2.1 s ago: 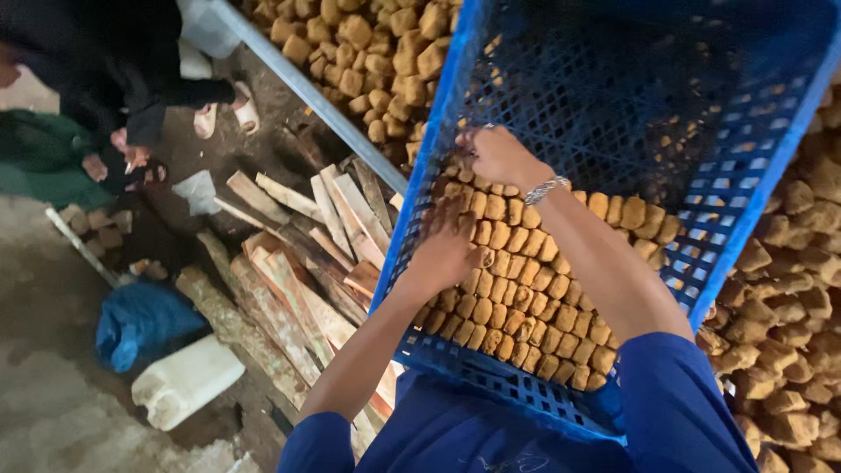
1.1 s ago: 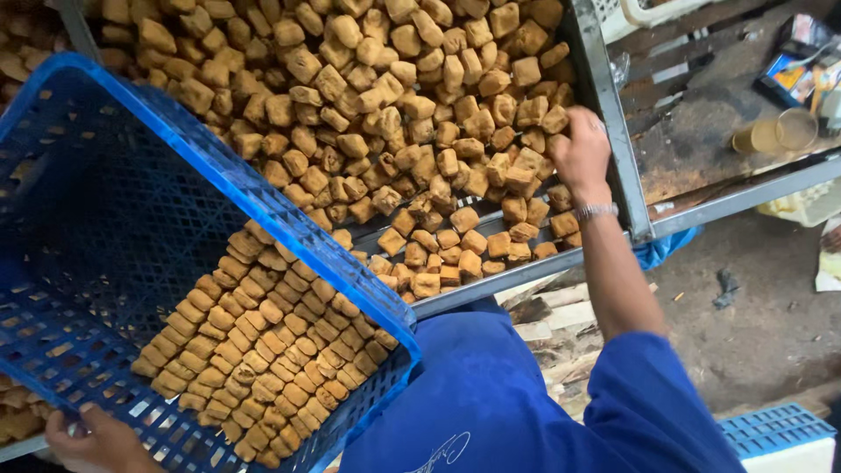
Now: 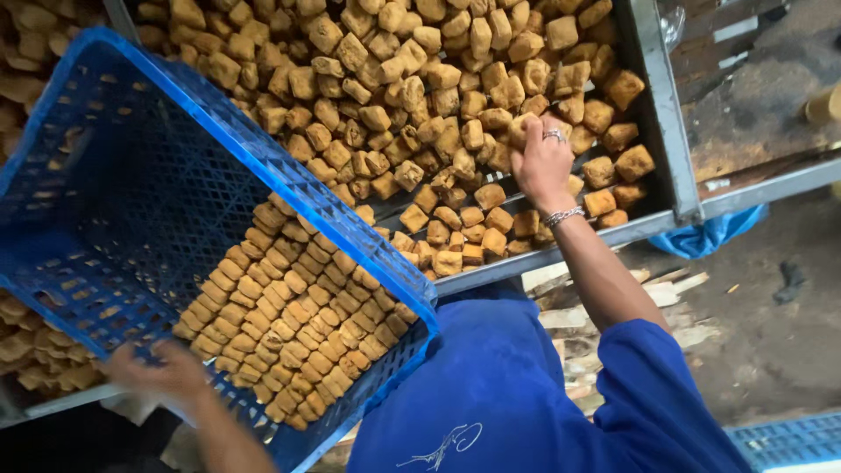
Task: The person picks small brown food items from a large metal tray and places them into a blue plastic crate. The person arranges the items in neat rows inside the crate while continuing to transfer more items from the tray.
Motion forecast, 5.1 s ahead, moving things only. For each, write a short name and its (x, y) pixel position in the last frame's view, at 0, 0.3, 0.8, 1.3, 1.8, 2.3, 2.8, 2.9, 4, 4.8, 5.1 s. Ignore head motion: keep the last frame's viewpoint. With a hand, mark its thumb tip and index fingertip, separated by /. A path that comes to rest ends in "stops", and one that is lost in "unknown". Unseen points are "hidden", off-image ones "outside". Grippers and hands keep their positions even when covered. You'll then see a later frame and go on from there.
handful of fried tofu cubes: (532, 131) (525, 127) (527, 130) (464, 210) (472, 217) (567, 140) (544, 155) (540, 155) (297, 149) (233, 213) (233, 197)
left hand: (156, 341)/(133, 338) (321, 263)/(309, 247) (418, 232)/(414, 215) (435, 207)/(445, 185) (435, 200)/(459, 186) (390, 214)/(392, 192) (391, 222)/(398, 205) (390, 223)/(397, 207) (123, 304)/(127, 298) (208, 228)/(204, 220) (210, 242)/(198, 223)
right hand: (519, 146)/(531, 120) (513, 154)/(518, 126) (520, 145)/(512, 123) (462, 231)/(491, 202) (467, 239)/(497, 208) (555, 160)/(569, 128) (525, 182)/(534, 152) (531, 182)/(536, 149) (284, 198)/(290, 158) (235, 197)/(239, 194) (201, 242)/(178, 235)

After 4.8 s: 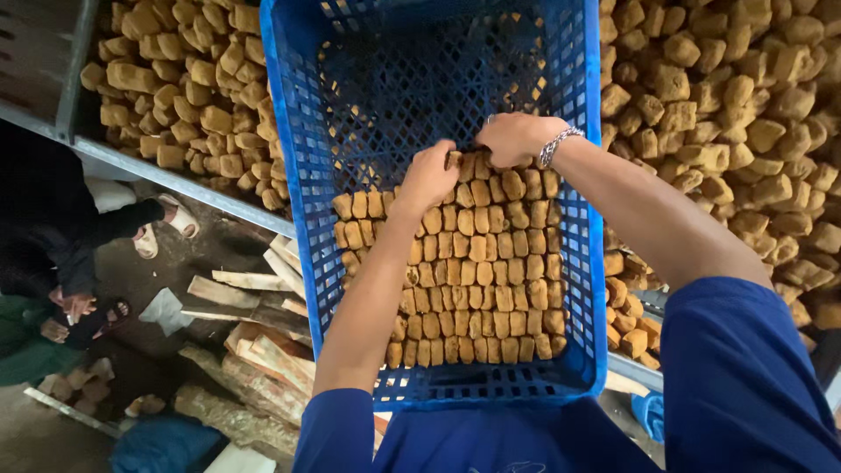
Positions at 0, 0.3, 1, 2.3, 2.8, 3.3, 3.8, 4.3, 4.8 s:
handful of fried tofu cubes: (484, 163) (524, 152) stops
handful of fried tofu cubes: hidden hidden (737, 355) (751, 297) (832, 310) (829, 230) (713, 232) (716, 176) (407, 170)
left hand: (455, 158)/(452, 146) (443, 168)/(447, 145) (463, 148)/(452, 133) (466, 154)/(456, 138) (466, 152)/(456, 137) (459, 156)/(451, 136) (455, 152)/(449, 132) (400, 155)/(397, 140) (394, 147)/(393, 157)
right hand: (508, 156)/(500, 152) (483, 180)/(467, 157) (745, 373)/(770, 372) (738, 322)/(772, 318) (795, 306)/outside (790, 247)/outside (702, 253)/(721, 226) (668, 211)/(707, 174) (427, 179)/(419, 156)

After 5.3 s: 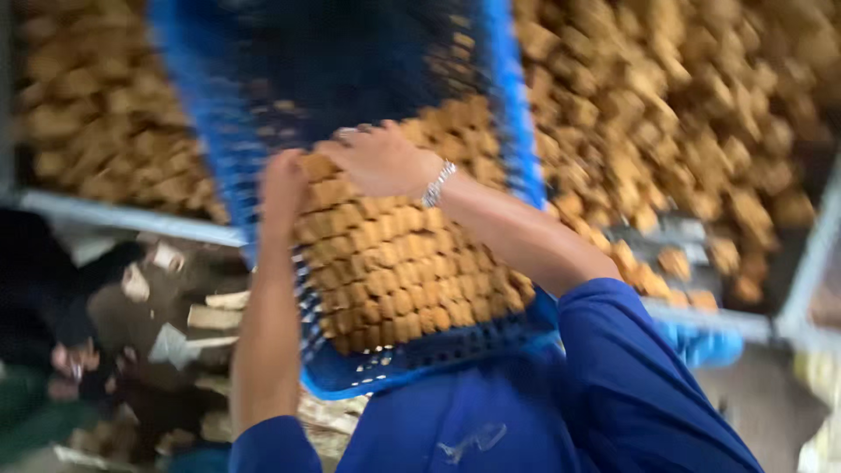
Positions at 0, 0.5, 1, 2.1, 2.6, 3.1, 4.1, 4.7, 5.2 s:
blue plastic crate: (368, 171) (368, 171) (368, 171) (368, 171) (368, 171) (368, 171) (368, 171) (340, 134) (336, 140)
handful of fried tofu cubes: hidden hidden (670, 213) (370, 148) (241, 176) (266, 176) hidden (278, 165) (278, 165)
handful of fried tofu cubes: hidden hidden hidden hidden hidden hidden hidden (714, 77) (699, 65)
left hand: (298, 167)/(302, 159) (299, 161)/(287, 153) (297, 168)/(288, 161) (339, 201)/(320, 192) (333, 203)/(296, 185) (341, 204)/(311, 184) (298, 196)/(288, 173) (248, 218)/(193, 197) (245, 217)/(193, 199)
right hand: (356, 183)/(332, 152) (661, 208)/(670, 202) (644, 215)/(654, 202) (386, 181)/(376, 159) (268, 184)/(249, 172) (278, 180)/(271, 172) (532, 57)/(544, 18) (702, 98)/(713, 67) (678, 78)/(706, 57)

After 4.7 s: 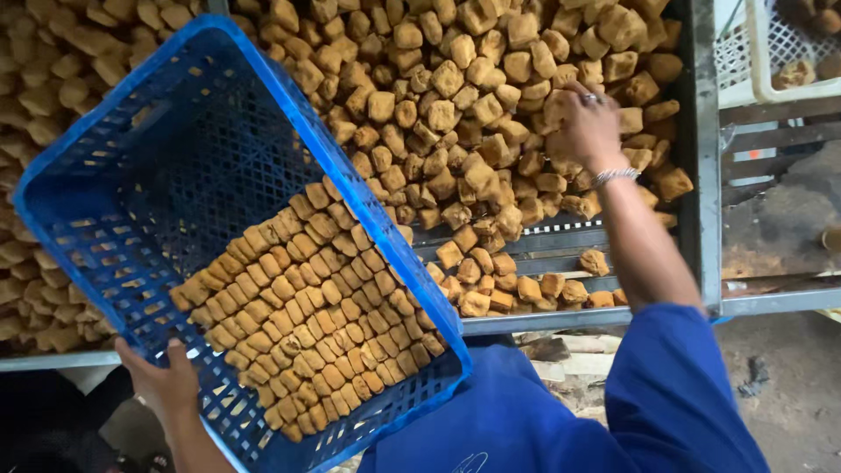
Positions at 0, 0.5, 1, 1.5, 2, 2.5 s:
blue plastic crate: (243, 250) (241, 256) (237, 275) stops
handful of fried tofu cubes: (568, 108) (554, 99) (492, 165) (485, 178) (464, 216) (426, 231)
left hand: (178, 348)/(118, 345) (177, 347)/(120, 346) (172, 350)/(119, 349) (215, 322)/(181, 310) (347, 266)/(332, 246) (345, 265)/(333, 248)
right hand: (565, 127)/(563, 100) (542, 113)/(556, 92) (498, 165)/(495, 157) (495, 207)/(473, 183) (456, 233)/(452, 206) (436, 263)/(415, 229)

